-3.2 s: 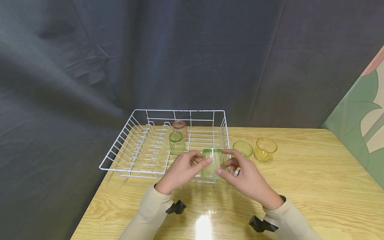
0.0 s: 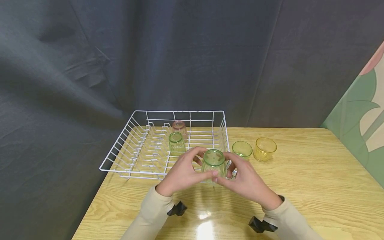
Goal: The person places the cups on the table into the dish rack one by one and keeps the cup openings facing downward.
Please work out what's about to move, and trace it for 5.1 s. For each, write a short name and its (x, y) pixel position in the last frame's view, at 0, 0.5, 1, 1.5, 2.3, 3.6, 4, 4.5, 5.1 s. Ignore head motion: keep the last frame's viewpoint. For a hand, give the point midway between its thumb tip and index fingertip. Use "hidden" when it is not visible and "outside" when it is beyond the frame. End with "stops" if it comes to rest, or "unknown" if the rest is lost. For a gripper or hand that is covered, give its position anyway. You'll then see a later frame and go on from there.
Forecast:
green glass cup: (214, 164) (211, 163) (199, 156) (182, 155) (174, 160) (174, 160) (175, 160) (173, 156) (173, 156)
left hand: (218, 162) (216, 161) (201, 152) (187, 149) (177, 159) (175, 159) (175, 158) (176, 155) (181, 150)
right hand: (219, 167) (220, 165) (224, 161) (225, 161) (224, 162) (223, 163) (224, 164) (233, 158) (250, 157)

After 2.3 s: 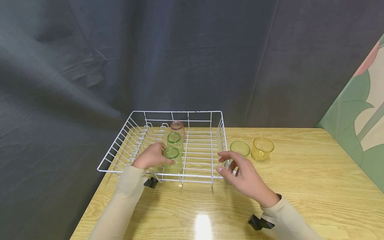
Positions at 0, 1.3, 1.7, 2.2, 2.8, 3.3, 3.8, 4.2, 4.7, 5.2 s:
left hand: (175, 159) (173, 159) (173, 158) (174, 155) (179, 150) (189, 159) (193, 166) stops
right hand: (222, 162) (221, 163) (222, 163) (231, 157) (248, 156) (244, 166) stops

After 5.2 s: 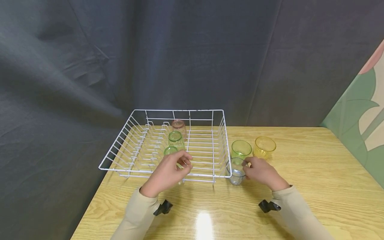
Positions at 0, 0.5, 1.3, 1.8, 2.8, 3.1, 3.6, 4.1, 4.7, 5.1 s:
blue glass cup: (237, 171) (241, 169) (246, 153) (235, 154) (217, 162) stops
left hand: (196, 163) (196, 163) (200, 159) (208, 159) (209, 162) (209, 161) (209, 160) (214, 160) stops
right hand: (247, 167) (251, 163) (260, 149) (247, 151) (229, 156) (229, 157) (228, 154) (227, 154) (225, 158) (225, 158)

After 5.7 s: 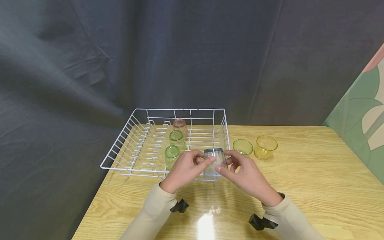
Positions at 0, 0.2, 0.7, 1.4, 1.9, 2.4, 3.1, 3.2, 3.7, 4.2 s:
blue glass cup: (214, 163) (213, 164) (214, 165) (213, 164) (213, 163) (214, 162) (213, 159) (212, 158) (204, 145) (200, 135)
left hand: (216, 160) (215, 162) (214, 163) (217, 162) (218, 161) (219, 158) (219, 156) (218, 154) (208, 142) (203, 134)

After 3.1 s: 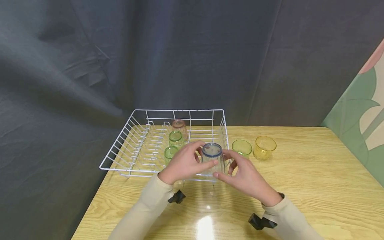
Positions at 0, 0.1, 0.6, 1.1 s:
blue glass cup: (212, 159) (212, 158) (203, 145) (199, 136)
left hand: (218, 156) (217, 154) (207, 142) (202, 135)

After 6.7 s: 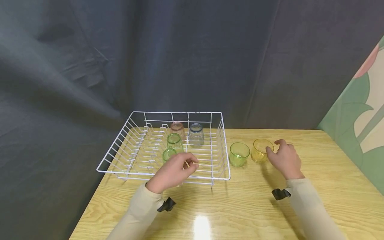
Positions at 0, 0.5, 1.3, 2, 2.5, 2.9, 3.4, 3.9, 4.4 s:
yellow glass cup: (262, 151) (261, 151) (262, 148) (253, 140) (233, 154) (224, 157) stops
left hand: (203, 166) (202, 165) (204, 163) (213, 161) (220, 165) (216, 162) (215, 162) (216, 162) (220, 161)
right hand: (275, 145) (274, 148) (275, 143) (266, 139) (244, 150) (235, 154) stops

